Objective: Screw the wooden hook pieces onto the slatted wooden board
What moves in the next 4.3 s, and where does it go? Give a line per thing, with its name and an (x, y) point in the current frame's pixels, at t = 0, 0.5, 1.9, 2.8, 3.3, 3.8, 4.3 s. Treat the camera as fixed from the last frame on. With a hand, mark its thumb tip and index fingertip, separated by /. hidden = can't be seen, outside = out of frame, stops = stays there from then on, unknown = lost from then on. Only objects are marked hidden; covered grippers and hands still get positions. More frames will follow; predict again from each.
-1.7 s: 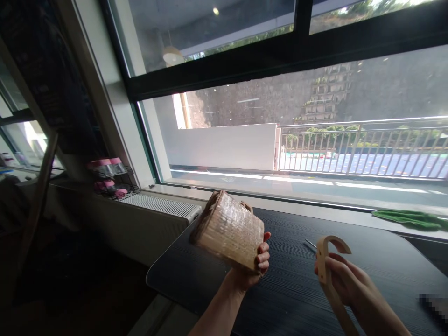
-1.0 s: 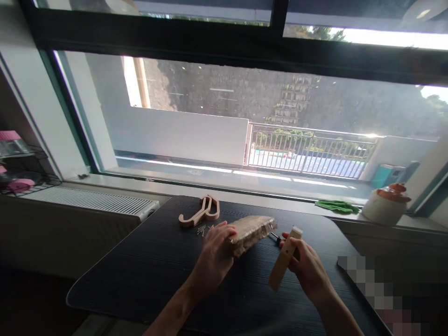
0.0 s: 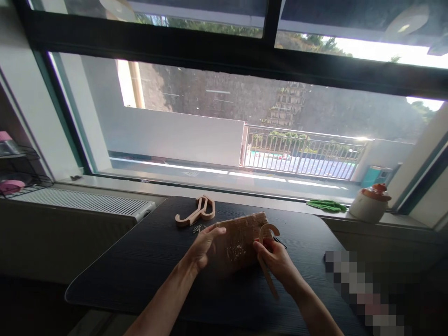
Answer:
wooden hook piece: (263, 259) (242, 245) (240, 247) (235, 252) stops
left hand: (226, 230)/(228, 225) (227, 235)/(234, 228) (228, 237)/(233, 236) (231, 239)/(232, 230) stops
right hand: (257, 242)/(253, 242) (232, 239)/(240, 232) (239, 249)/(239, 233) (232, 243)/(232, 234) (249, 244)/(238, 244) (245, 232)/(243, 224) (255, 224)/(256, 218)

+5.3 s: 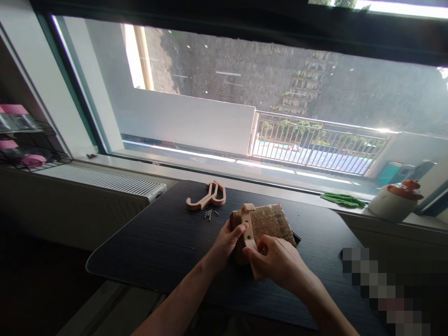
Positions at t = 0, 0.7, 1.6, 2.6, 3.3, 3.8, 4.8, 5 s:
slatted wooden board: (262, 231) (176, 224) (202, 216) (256, 230) (260, 231) (261, 231) (255, 232) (255, 232)
wooden hook piece: (250, 240) (299, 222) (293, 226) (241, 241) stops
left hand: (246, 225)/(247, 218) (224, 219)/(229, 214) (224, 217)/(237, 217) (232, 216)/(239, 218) (237, 225)/(243, 226) (245, 230)/(246, 221) (242, 230)/(242, 220) (242, 230)/(241, 219)
right hand: (252, 248)/(260, 256) (303, 226)/(298, 237) (299, 230)/(294, 241) (244, 245)/(246, 258) (246, 242)/(247, 257) (250, 243)/(249, 257) (254, 222)/(252, 218) (253, 223)/(250, 220)

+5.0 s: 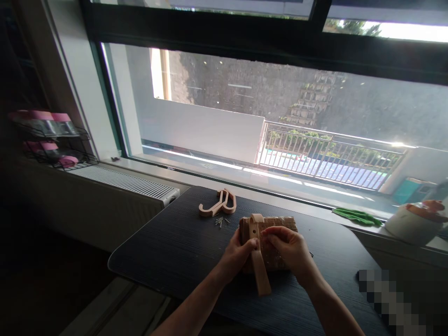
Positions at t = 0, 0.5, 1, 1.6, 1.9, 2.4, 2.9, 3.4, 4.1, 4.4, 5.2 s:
small metal screw: (264, 233) (259, 231) (256, 231) (255, 232) (254, 233) (254, 231) (254, 230) (255, 228) (253, 227) (252, 227) (258, 229)
right hand: (268, 234)/(264, 231) (263, 230)/(261, 223) (262, 233)/(258, 231) (260, 238)/(253, 229) (260, 240)/(253, 234) (260, 239)/(255, 242) (261, 234)/(253, 230) (262, 231)/(256, 228) (262, 232)/(253, 224) (278, 227)/(272, 216) (321, 250)/(310, 239)

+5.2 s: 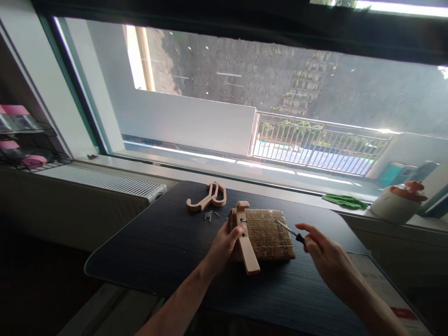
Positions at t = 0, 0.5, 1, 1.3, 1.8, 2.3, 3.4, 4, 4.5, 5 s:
wooden hook piece: (245, 239) (244, 242) (244, 242) (244, 243) (242, 243) (242, 243) (244, 243) (251, 231) (248, 221) (246, 220)
black-handled screwdriver: (297, 236) (263, 233) (260, 233) (257, 231) (250, 224) (243, 226) (245, 222) (274, 238) (291, 251) (285, 244)
small metal screw: (244, 221) (243, 222) (242, 223) (241, 223) (238, 224) (237, 225) (260, 279) hidden hidden hidden
left hand: (243, 227)/(246, 224) (243, 229)/(246, 224) (242, 229)/(245, 223) (242, 229)/(244, 223) (240, 230)/(241, 223) (240, 231)/(240, 224) (241, 232)/(240, 224) (250, 224)/(245, 217) (251, 221)/(247, 225) (241, 249)/(238, 251)
right hand: (307, 237)/(297, 228) (271, 242)/(261, 231) (267, 241)/(258, 232) (265, 238)/(258, 232) (259, 229)/(260, 230) (254, 228)/(257, 233) (247, 221)/(255, 228) (274, 237)/(272, 243) (288, 255)/(287, 253) (282, 248)/(282, 244)

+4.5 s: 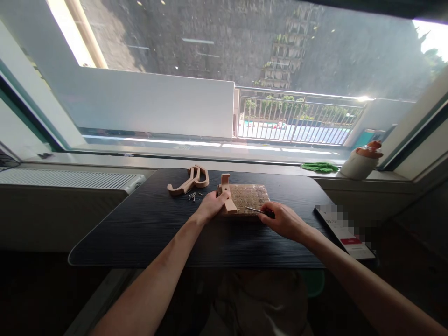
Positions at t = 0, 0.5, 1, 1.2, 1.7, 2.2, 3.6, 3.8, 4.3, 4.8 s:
slatted wooden board: (245, 201) (242, 203) (242, 203) (242, 203) (242, 203) (242, 203) (258, 205) stops
wooden hook piece: (227, 195) (225, 194) (225, 194) (225, 194) (225, 194) (225, 194) (247, 218) (247, 212) (253, 211) (242, 194)
black-handled screwdriver: (263, 212) (258, 207) (260, 205) (260, 206) (261, 204) (259, 204) (251, 209) (254, 206) (261, 199) (261, 184)
small metal screw: hidden hidden hidden hidden hidden hidden (228, 211) (232, 207) (233, 190) hidden
left hand: (230, 194)/(228, 199) (216, 216)/(215, 219) (265, 314)/(268, 318) (267, 312)/(269, 319) (275, 334)/(278, 314) (254, 284)/(256, 278) (228, 211)/(230, 212) (231, 210)/(233, 210) (232, 193)/(234, 191) (243, 189)/(244, 186)
right hand: (262, 216)/(262, 215) (258, 212)/(259, 209) (258, 209)/(259, 207) (258, 209)/(260, 208) (258, 209)/(259, 207) (258, 208)/(258, 207) (244, 216)/(252, 211) (252, 211)/(258, 213) (259, 202)/(258, 203) (256, 187)/(252, 190)

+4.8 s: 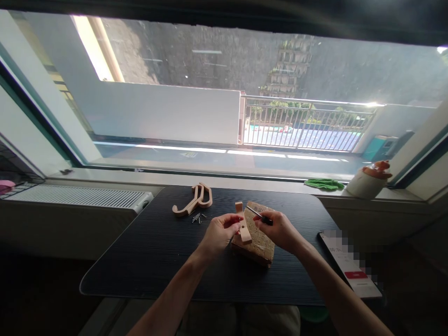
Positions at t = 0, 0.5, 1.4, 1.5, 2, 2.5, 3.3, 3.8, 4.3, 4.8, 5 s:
wooden hook piece: (243, 225) (239, 222) (259, 222) (261, 224) (255, 241) (251, 241) (250, 245) (250, 244) (256, 245) stops
black-handled screwdriver: (262, 217) (264, 215) (282, 206) (283, 208) (264, 225) (261, 224) (248, 230) (246, 229) (248, 227) stops
left hand: (243, 224)/(245, 219) (233, 209)/(233, 205) (243, 218)/(241, 220) (245, 222)/(243, 225) (247, 237)/(246, 226) (236, 239)/(238, 236) (238, 239)/(240, 236) (238, 240)/(240, 234) (241, 238)/(243, 236) (244, 242)/(246, 237) (240, 243)/(239, 229)
right hand: (257, 222)/(253, 222) (257, 219)/(256, 224) (278, 213)/(277, 217) (279, 213)/(279, 217) (261, 231)/(257, 229) (258, 231)/(257, 232) (246, 237)/(248, 243) (245, 237)/(246, 241) (247, 237)/(248, 240) stops

